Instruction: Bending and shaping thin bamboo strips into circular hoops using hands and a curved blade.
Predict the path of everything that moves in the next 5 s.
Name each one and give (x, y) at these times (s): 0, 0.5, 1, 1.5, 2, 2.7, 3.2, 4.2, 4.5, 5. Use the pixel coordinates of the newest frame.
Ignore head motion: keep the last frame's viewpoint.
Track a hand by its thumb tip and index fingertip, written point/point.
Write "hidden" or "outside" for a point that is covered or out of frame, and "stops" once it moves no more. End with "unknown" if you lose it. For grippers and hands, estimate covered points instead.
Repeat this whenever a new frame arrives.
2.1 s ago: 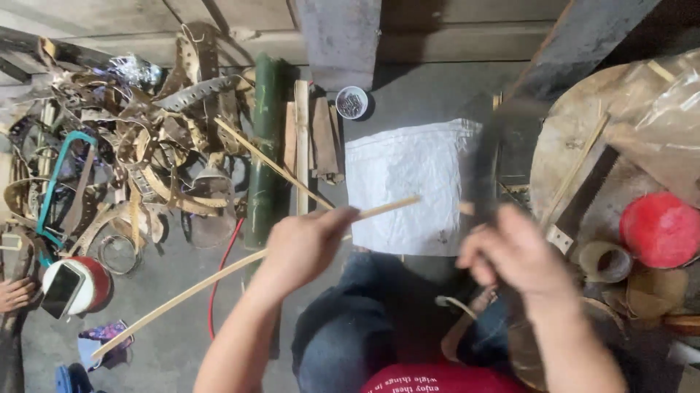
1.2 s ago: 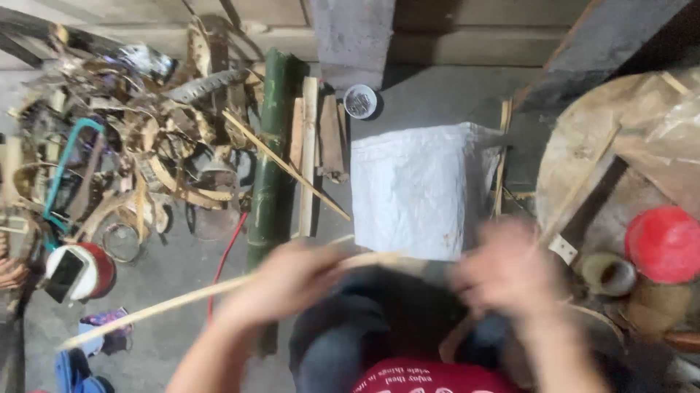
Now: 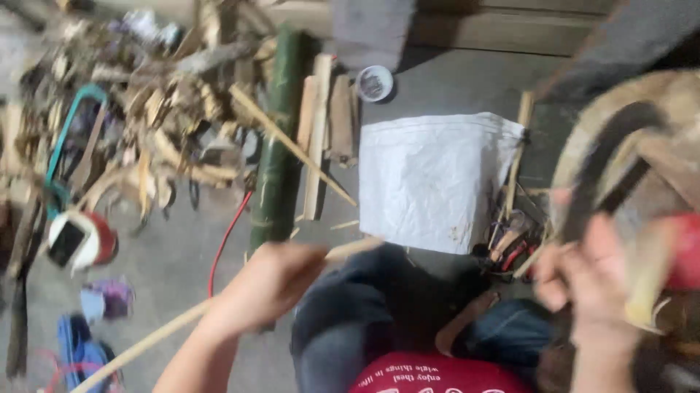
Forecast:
thin bamboo strip: (213, 303) (387, 235) (413, 230) (495, 220) (498, 197) (285, 185) (347, 227) (226, 281) (314, 228) (219, 277)
curved blade with wooden handle: (571, 240) (533, 257) (550, 255) (476, 261) (540, 248) (505, 249) (460, 252) (512, 229) (439, 239) (579, 230)
left hand: (322, 269)/(315, 279) (372, 242)/(381, 223) (344, 240)/(346, 216) (374, 236)/(389, 228) (413, 320)/(403, 288) (343, 132)/(352, 131) (426, 220)/(430, 223) (332, 250)/(324, 258) (402, 207)/(406, 213) (307, 247)/(314, 231)
right hand: (566, 247)/(555, 199) (527, 251)/(511, 197) (556, 255)/(544, 184) (471, 265)/(464, 202) (541, 235)/(514, 182) (497, 258)/(477, 211) (453, 256)/(450, 194) (516, 223)/(509, 186) (424, 238)/(423, 182) (574, 209)/(604, 182)

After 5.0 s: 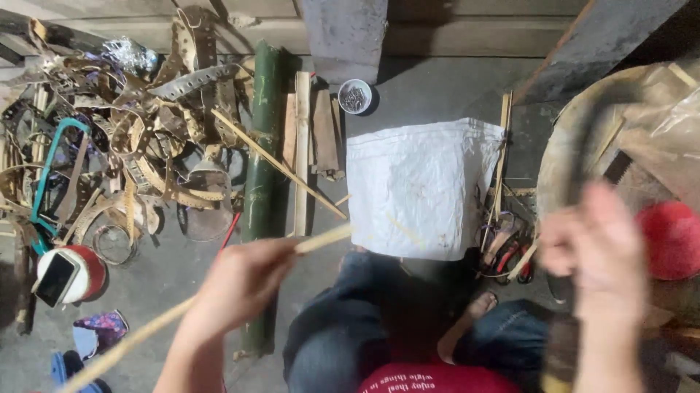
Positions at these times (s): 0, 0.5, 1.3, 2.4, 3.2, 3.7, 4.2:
thin bamboo strip: (202, 298) (315, 243) (182, 203) (397, 249) (416, 241) (409, 196) (410, 205)
curved blade with wooden handle: (567, 235) (499, 262) (511, 291) (504, 314) stops
left hand: (293, 262)/(300, 245) (380, 244)/(389, 233) (90, 201)/(139, 184) (237, 186)/(280, 230) (233, 173)/(294, 225) (213, 166)/(239, 175) (192, 170)/(223, 205)
right hand: (561, 214)/(590, 184) (492, 271)/(473, 225) (490, 235)/(497, 233) (556, 141)/(526, 180) (584, 68)/(548, 112) (628, 63)/(589, 95) (618, 77)/(572, 95)

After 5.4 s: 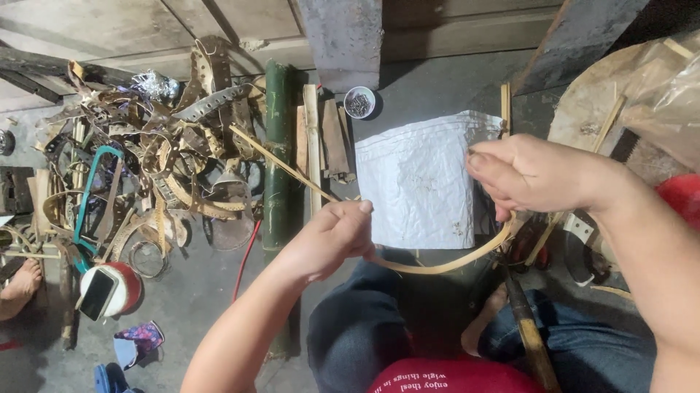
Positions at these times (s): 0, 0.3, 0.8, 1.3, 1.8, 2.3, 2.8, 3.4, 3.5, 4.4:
thin bamboo strip: (432, 270) (436, 275) (442, 276) (438, 275) (433, 275) (442, 289) (431, 268) (441, 241) (439, 255) (408, 285)
left hand: (370, 204)/(352, 247) (387, 209)/(361, 246) (414, 214)/(384, 247) (415, 215)/(390, 258) (415, 221)/(408, 261) (399, 222)/(397, 262) (301, 199)/(327, 240) (314, 231)/(331, 271) (350, 221)/(336, 263) (424, 271)/(401, 301)
right hand: (469, 165)/(499, 187) (458, 189)/(499, 210) (430, 222)/(474, 232) (424, 237)/(470, 244) (412, 243)/(454, 256) (400, 251)/(410, 230) (463, 166)/(450, 153) (521, 136)/(566, 86) (482, 179)/(485, 142) (440, 302)/(401, 281)

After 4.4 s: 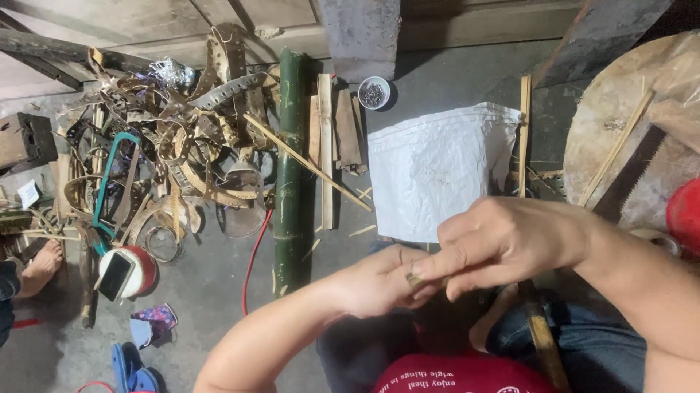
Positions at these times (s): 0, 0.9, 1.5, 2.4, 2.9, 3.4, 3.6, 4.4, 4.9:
thin bamboo strip: (421, 278) (462, 303) (430, 299) (422, 226) (430, 190) (425, 192) (426, 181) (414, 183) (446, 177)
left hand: (438, 265)/(413, 295) (362, 272)/(386, 289) (420, 302)/(425, 304) (415, 214)/(418, 222) (422, 192)/(424, 194) (415, 194)/(418, 197) (417, 179)/(421, 183) (430, 228)/(436, 229) (363, 142)/(366, 147)
right hand: (453, 297)/(415, 274) (490, 210)/(477, 188) (443, 305)/(433, 308) (428, 218)/(428, 218) (438, 194)/(431, 192) (432, 195)/(426, 194) (433, 185)/(427, 184) (429, 149)/(424, 146) (517, 100)/(539, 83)

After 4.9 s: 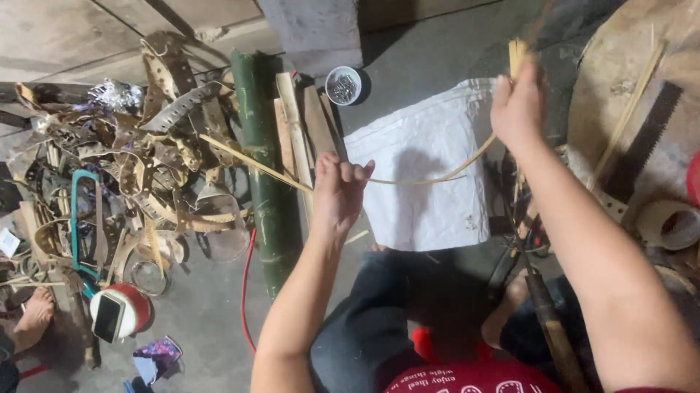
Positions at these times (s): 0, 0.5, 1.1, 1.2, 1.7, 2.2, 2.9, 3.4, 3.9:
thin bamboo strip: (432, 181) (414, 195) (437, 198) (443, 205) (441, 221) (442, 217) (444, 228) (434, 227) (470, 233)
left hand: (331, 157)/(336, 162) (295, 163)/(324, 180) (300, 139)/(322, 179) (332, 142)/(342, 184) (288, 158)/(320, 199) (312, 193)/(323, 229) (380, 196)/(371, 223) (250, 175)/(293, 199) (348, 169)/(351, 220)
right hand: (505, 78)/(529, 54) (375, 194)/(393, 202) (379, 198)/(396, 207) (380, 216)/(400, 226) (378, 225)/(397, 234) (395, 225)/(416, 233) (405, 246)/(414, 251) (380, 229)/(397, 233) (385, 250)/(401, 254)

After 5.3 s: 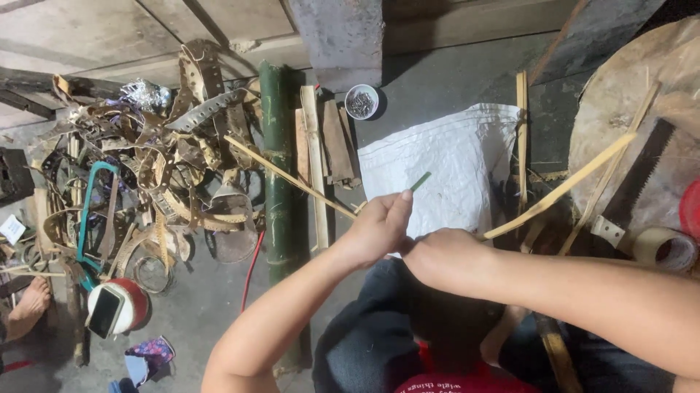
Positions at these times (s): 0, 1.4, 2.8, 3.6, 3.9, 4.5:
thin bamboo strip: (483, 237) (414, 214) (457, 289) (472, 330) (461, 323) (429, 289)
left hand: (409, 194)/(411, 230) (260, 144)/(299, 188) (422, 238)/(425, 264) (419, 278)/(433, 291) (431, 285)/(439, 314) (447, 333)/(445, 344)
right hand: (420, 262)/(428, 267) (417, 252)/(418, 219) (446, 224)/(429, 224) (470, 257)/(456, 259) (454, 282)/(448, 271) (435, 309)/(464, 297)

